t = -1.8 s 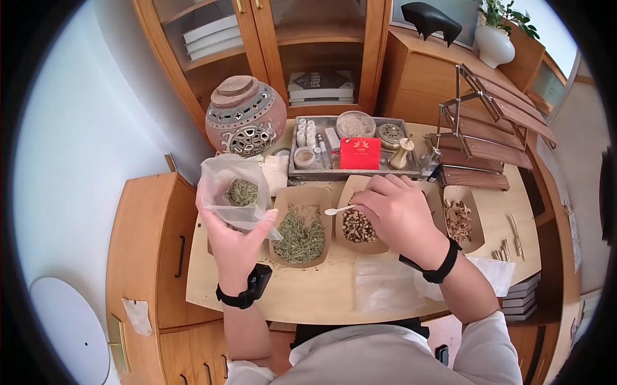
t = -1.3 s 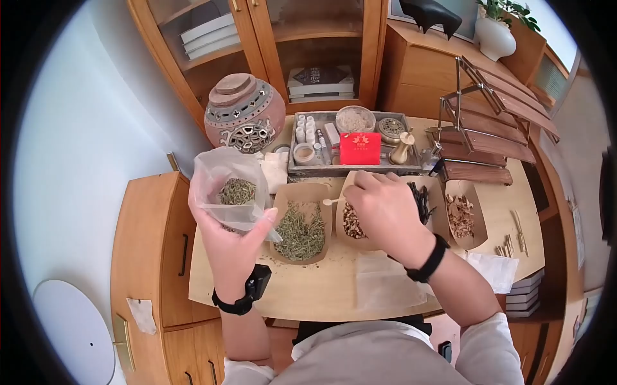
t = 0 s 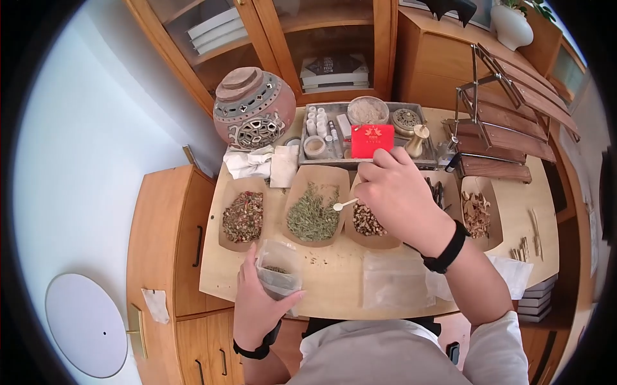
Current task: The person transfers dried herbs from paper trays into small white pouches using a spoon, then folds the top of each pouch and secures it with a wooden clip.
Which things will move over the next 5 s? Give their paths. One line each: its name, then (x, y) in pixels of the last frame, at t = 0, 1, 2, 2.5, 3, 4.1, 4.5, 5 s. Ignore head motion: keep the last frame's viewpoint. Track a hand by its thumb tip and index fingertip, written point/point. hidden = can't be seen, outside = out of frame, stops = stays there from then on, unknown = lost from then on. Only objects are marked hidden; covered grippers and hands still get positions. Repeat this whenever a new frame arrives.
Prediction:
translucent white herb pouch: (279, 270) (283, 261) stops
small white spoon: (346, 203) (318, 205) (283, 247) (340, 183) (327, 211) (285, 231) (331, 189) (313, 213)
left hand: (302, 294)/(251, 245) (308, 284)/(251, 240) stops
right hand: (370, 195)/(370, 197) (331, 198)/(331, 198) (311, 236)/(311, 232) (358, 171)/(358, 172) (339, 205)/(337, 203) (315, 220)/(311, 218) (352, 179)/(350, 180) (324, 210)/(321, 207)

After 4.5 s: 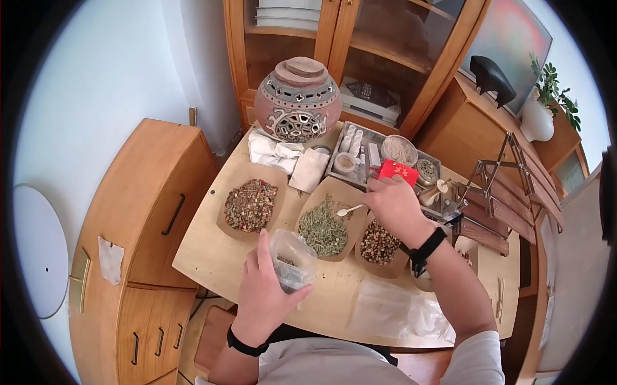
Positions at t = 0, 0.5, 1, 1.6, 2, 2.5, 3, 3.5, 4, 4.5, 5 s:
small white spoon: (351, 209) (329, 226) (339, 221) (323, 221) (327, 227) (333, 218) (338, 206) (341, 198) (345, 196) (361, 207) (338, 225)
right hand: (374, 206)/(371, 206) (342, 226)/(338, 222) (354, 222)/(352, 218) (351, 215)/(347, 214) (346, 223)/(346, 224) (349, 216)/(353, 217) (353, 208)/(358, 210) (355, 203)/(358, 202) (360, 202)/(362, 201) (377, 201)/(378, 201) (349, 223)/(349, 224)

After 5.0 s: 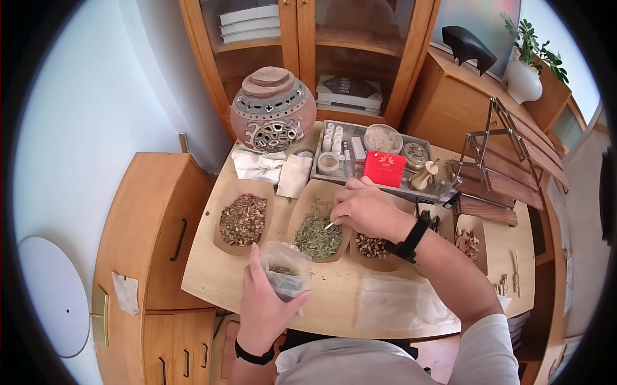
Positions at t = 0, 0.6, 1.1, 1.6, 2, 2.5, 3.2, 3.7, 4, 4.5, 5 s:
small white spoon: (330, 225) (329, 223) (293, 264) (346, 205) (327, 223) (325, 227) (336, 211) (330, 230) (327, 232) (305, 244) (349, 212)
right hand: (340, 222)/(341, 223) (341, 224)/(339, 221) (321, 257)/(319, 254) (366, 198)/(365, 200) (343, 220)/(340, 222) (339, 228)/(338, 225) (356, 207)/(353, 208) (345, 225)/(342, 228) (342, 230)/(340, 229) (331, 238)/(325, 236) (368, 202)/(367, 203)

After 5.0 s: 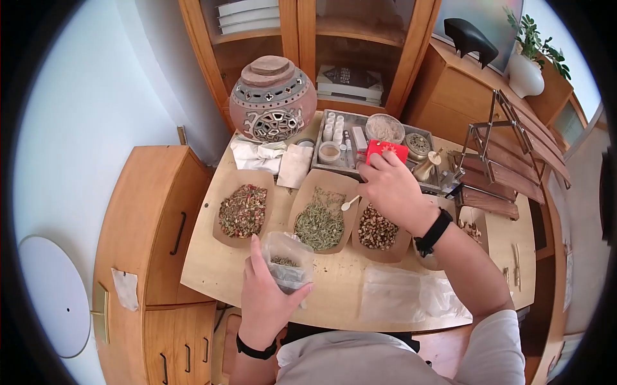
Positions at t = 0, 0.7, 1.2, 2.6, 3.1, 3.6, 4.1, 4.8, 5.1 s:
translucent white herb pouch: (288, 262) (288, 262) (288, 263) (267, 256) (265, 251) (271, 252) (280, 260) (278, 273) (282, 268)
small white spoon: (351, 202) (330, 222) (329, 219) (351, 200) (327, 214) (329, 207) (283, 248) (345, 201) (343, 197)
right hand: (370, 192)/(369, 193) (343, 222)/(343, 220) (344, 217)/(341, 215) (370, 199)/(367, 199) (337, 212)/(335, 213) (342, 207)/(339, 207) (317, 247)/(313, 243) (366, 198)/(363, 197) (361, 193)/(359, 193)

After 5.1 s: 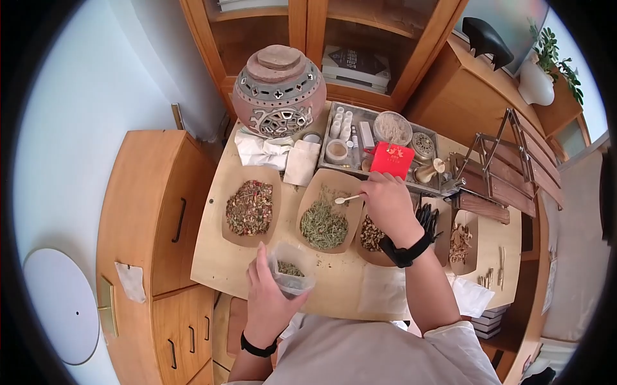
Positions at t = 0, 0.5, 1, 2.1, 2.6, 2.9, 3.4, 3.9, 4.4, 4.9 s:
translucent white herb pouch: (292, 269) (290, 266) (292, 262) hidden (294, 263) (294, 265) (320, 257) (326, 266) (383, 271) (343, 276)
small white spoon: (349, 198) (330, 214) (333, 217) (338, 225) (346, 229) (347, 226) (418, 231) (440, 275) (419, 275) (415, 266)
right hand: (367, 195)/(364, 196) (341, 211)/(340, 210) (345, 214)/(342, 214) (361, 226)/(354, 223) (366, 224)/(359, 221) (367, 221)/(362, 219) (436, 233)/(437, 231) (454, 272)/(459, 271) (434, 281)/(438, 278) (435, 271)/(437, 268)

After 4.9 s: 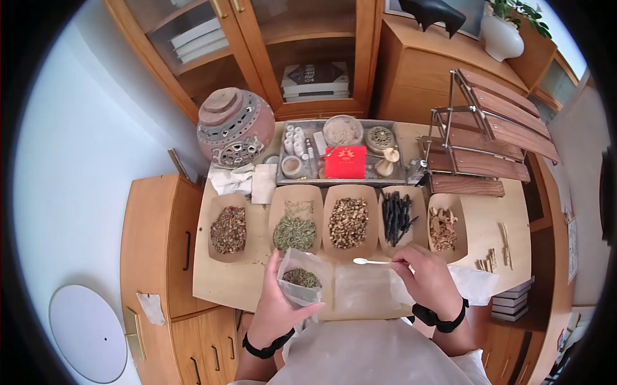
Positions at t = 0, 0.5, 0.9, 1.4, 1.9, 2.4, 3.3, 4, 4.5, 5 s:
translucent white herb pouch: (302, 278) (257, 274) (267, 275) (272, 269) stops
small white spoon: (372, 262) (316, 219) (314, 213) (305, 222) (297, 226) (269, 253) (310, 223) (299, 228) (277, 243) (306, 214)
left hand: (321, 307)/(276, 253) (277, 293)/(228, 256) (286, 291)/(239, 256) (288, 289)/(241, 251) (288, 287)/(239, 250) stops
right hand: (395, 264)/(398, 261) (339, 215)/(339, 214) (331, 204)/(331, 203) (317, 213)/(316, 214) (309, 221)/(307, 219) (291, 244)/(288, 242) (320, 215)/(319, 214) (310, 224)/(309, 223) (301, 238)/(294, 237) (319, 209)/(317, 207)

